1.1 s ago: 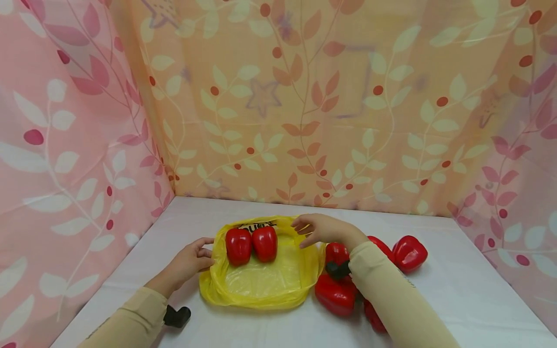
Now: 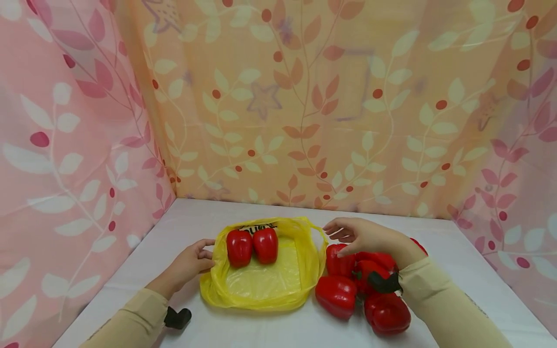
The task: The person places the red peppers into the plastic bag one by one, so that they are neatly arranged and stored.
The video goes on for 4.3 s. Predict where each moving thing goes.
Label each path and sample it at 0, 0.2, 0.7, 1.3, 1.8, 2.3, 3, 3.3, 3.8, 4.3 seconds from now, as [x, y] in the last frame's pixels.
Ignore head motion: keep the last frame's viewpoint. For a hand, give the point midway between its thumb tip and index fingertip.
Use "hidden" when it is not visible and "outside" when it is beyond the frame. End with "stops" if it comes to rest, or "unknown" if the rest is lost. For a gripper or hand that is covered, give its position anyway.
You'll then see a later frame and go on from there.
right hand: [330, 245] [342, 250] [369, 261] [394, 278] [400, 294] [402, 306] [398, 302] [395, 301] stops

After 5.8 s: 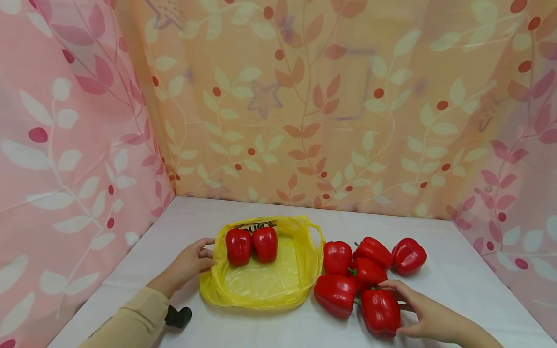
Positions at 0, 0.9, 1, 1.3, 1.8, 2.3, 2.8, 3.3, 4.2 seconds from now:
red bell pepper: [380, 311] [381, 312] [380, 312] [382, 308] [387, 299] [386, 286] [373, 264] [353, 245] [317, 224]
right hand: [387, 309] [386, 311] [387, 312] [390, 308] [396, 299] [394, 287] [380, 265] [360, 245] [322, 224]

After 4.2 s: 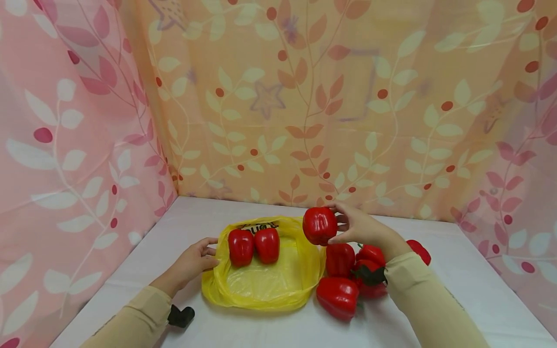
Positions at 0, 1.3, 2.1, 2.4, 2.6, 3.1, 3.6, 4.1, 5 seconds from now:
red bell pepper: [319, 225] [293, 236] [291, 241] stops
right hand: [324, 225] [295, 237] [293, 243] [292, 244] [292, 244] [289, 248] [287, 246] [287, 245] [290, 237]

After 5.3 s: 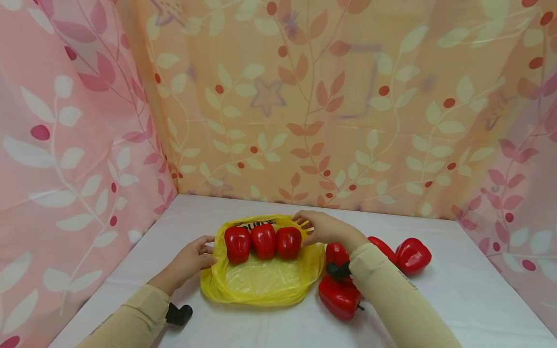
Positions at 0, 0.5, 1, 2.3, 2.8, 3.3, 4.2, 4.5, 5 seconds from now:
red bell pepper: [339, 298] [339, 298] [339, 298] [339, 298] [341, 299] [343, 300] [344, 314] stops
right hand: [296, 234] [308, 236] [322, 246] [344, 288] [345, 297] [347, 299] [351, 308] [349, 306] [342, 312]

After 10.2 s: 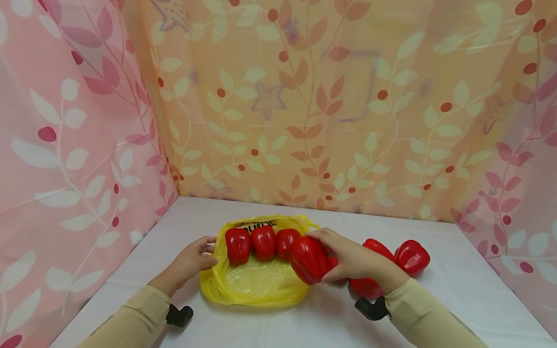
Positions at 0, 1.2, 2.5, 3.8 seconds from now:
red bell pepper: [310, 259] [270, 245] [247, 265] [243, 278]
right hand: [311, 259] [270, 246] [248, 267] [242, 280]

